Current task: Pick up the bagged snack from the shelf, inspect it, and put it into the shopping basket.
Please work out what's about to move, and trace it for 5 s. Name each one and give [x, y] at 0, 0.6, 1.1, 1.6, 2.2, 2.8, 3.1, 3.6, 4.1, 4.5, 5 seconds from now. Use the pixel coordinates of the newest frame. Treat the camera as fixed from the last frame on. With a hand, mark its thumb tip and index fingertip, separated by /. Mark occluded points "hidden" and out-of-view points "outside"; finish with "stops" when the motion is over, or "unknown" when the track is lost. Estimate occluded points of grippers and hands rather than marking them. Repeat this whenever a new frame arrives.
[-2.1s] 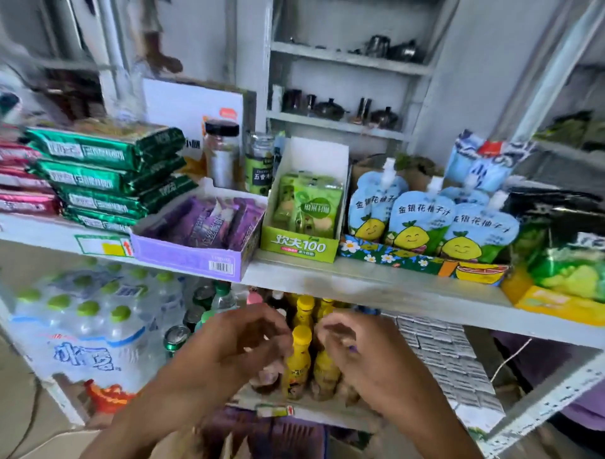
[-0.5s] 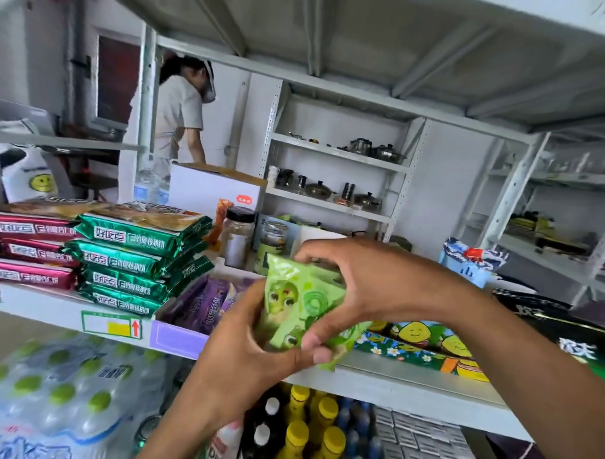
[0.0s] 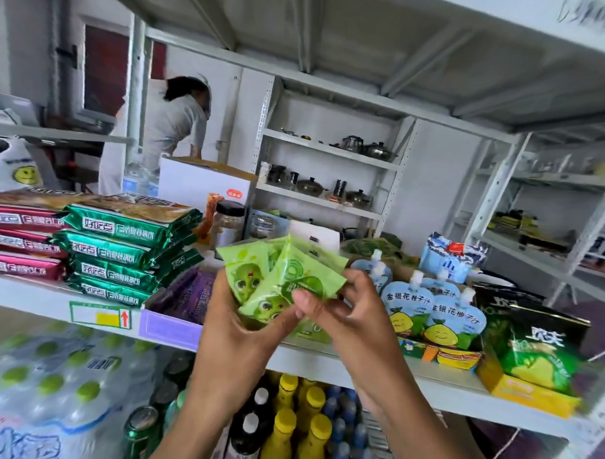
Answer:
bunch of green snack packets: [282, 282] [296, 300] [311, 299] [312, 294] [326, 288] [300, 301] [259, 282] [251, 279] [253, 280] [249, 280] [253, 281]
bunch of green snack packets: [302, 284] [302, 284] [302, 284] [302, 284] [302, 284] [302, 284] [302, 284] [302, 284] [295, 283] [282, 254] [296, 276]
left hand: [304, 311]/[274, 266] [294, 301]/[288, 277] [295, 311]/[300, 284] [263, 296]/[265, 270] [266, 290]/[280, 285] [304, 321]/[299, 281] [270, 302]/[259, 273] [260, 298]/[247, 269] [261, 302]/[248, 270] stops
right hand: [294, 300]/[320, 272] [301, 300]/[308, 292] [306, 312]/[316, 278] [324, 326]/[339, 289] [383, 263]/[355, 273] [293, 303]/[310, 258] [314, 260]/[309, 250] [300, 280]/[300, 235] [289, 305]/[294, 270] [298, 275]/[301, 265] [300, 310]/[298, 302]

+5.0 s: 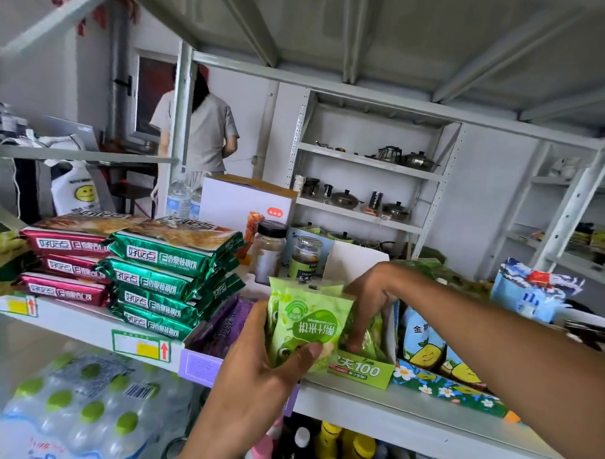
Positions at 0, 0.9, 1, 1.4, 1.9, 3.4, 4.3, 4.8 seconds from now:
bunch of green snack packets: [307, 324] [366, 303] [365, 323] [361, 337] [358, 330] stops
bunch of green snack packets: [371, 331] [417, 234] [424, 247] [434, 255] outside hidden hidden hidden
left hand: [318, 346]/[301, 307] [360, 337]/[355, 280] [353, 345]/[362, 292] [343, 356]/[364, 316] [363, 231]/[345, 242] [433, 375]/[350, 305] [310, 354]/[333, 348] [272, 370]/[340, 355]
right hand: [352, 349]/[347, 336] [369, 260]/[379, 218] [365, 263]/[379, 222] [372, 256]/[386, 218] [391, 267]/[385, 209] [442, 393]/[396, 357] [439, 393]/[468, 368] [458, 429]/[485, 388]

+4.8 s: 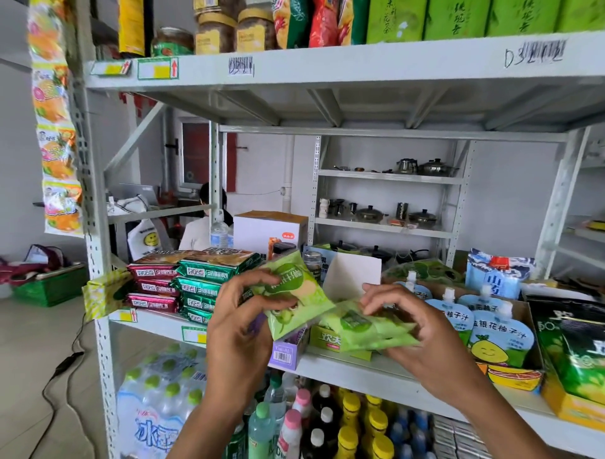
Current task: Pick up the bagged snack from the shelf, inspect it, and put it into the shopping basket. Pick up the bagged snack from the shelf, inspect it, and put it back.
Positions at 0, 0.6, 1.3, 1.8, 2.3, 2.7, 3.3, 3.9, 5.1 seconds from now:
bunch of green snack packets: [331, 310] [336, 307] [347, 252] [345, 294] stops
bunch of purple snack sticks: [256, 313] [256, 313] [256, 313] [256, 313] [282, 317] [283, 328] [288, 324] [287, 326] [284, 296]
left hand: [261, 320]/[289, 304] [344, 320]/[333, 289] [281, 300]/[284, 291] [265, 317]/[275, 298] [273, 319]/[263, 300] [277, 319]/[276, 305] [276, 310]/[264, 295] [272, 316]/[264, 297] [304, 294]/[299, 276]
right hand: [364, 345]/[365, 316] [333, 319]/[350, 273] [342, 255]/[351, 232] [336, 291]/[338, 280] [300, 301]/[297, 305] [311, 315]/[301, 313] [315, 315]/[305, 319] [315, 315]/[302, 323] [323, 283]/[304, 283]

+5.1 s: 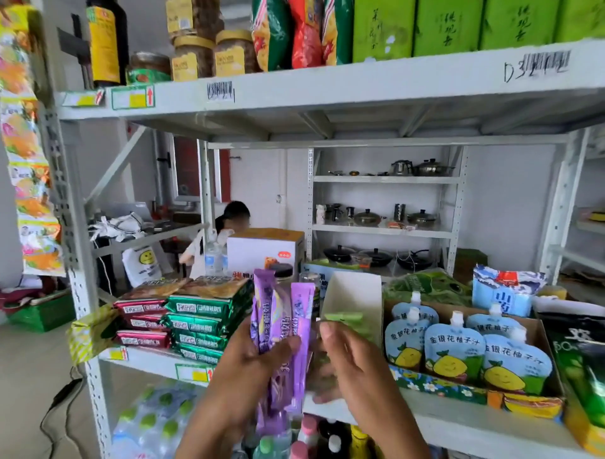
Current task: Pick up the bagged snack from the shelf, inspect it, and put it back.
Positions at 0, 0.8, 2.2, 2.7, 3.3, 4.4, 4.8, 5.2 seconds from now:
bunch of purple snack sticks: [280, 345] outside outside outside outside outside outside outside
left hand: [302, 342]/[295, 319] outside outside outside outside outside outside [302, 456]/outside
right hand: [321, 330]/[300, 332] outside outside outside outside outside outside outside

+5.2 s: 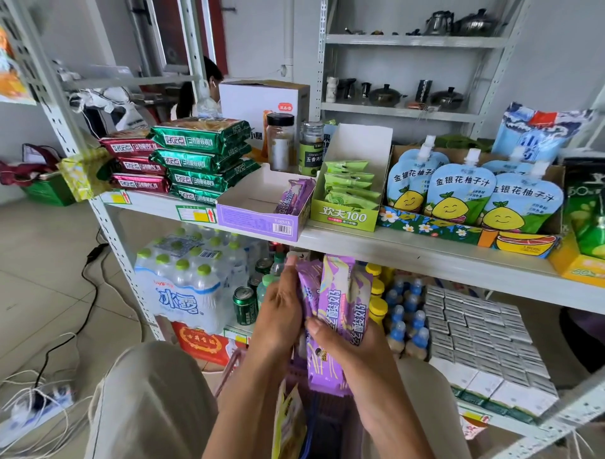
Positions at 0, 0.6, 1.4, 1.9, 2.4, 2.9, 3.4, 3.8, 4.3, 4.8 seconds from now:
bunch of purple snack sticks: [333, 317] [346, 307] [343, 305] [331, 298] [256, 169] [269, 167] [279, 182] [262, 189] stops
bunch of purple snack sticks: [294, 197] [294, 197] [294, 197] [294, 197] [294, 197] [294, 197] [294, 197] [290, 195] [288, 197] [292, 149]
left hand: [293, 251]/[317, 264] [308, 300]/[316, 314] [314, 310]/[322, 304] [291, 303]/[299, 301] [270, 192]/[274, 182] [278, 181]/[264, 174] [275, 181]/[282, 177] [305, 199]/[291, 193] [307, 196]/[295, 194] [292, 171]/[295, 168]
right hand: [306, 328]/[317, 302] [341, 304]/[350, 286] [340, 304]/[344, 288] [326, 298]/[332, 276] [268, 180]/[249, 203] [284, 179]/[280, 194] [307, 147]/[294, 146] [327, 146]/[310, 140] [330, 150]/[310, 144] [340, 152]/[323, 142]

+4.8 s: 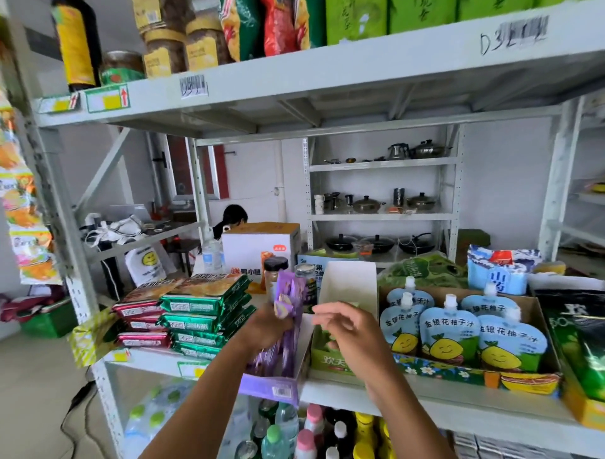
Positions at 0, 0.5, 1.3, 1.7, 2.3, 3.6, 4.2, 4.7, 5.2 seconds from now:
bunch of purple snack sticks: [286, 317] [299, 351] outside outside outside outside outside outside outside
left hand: [289, 322]/[291, 320] [313, 330]/[323, 322] outside outside outside outside [310, 422]/[316, 457] outside outside
right hand: [330, 317]/[314, 310] [309, 369]/[321, 370] outside outside outside outside outside outside outside

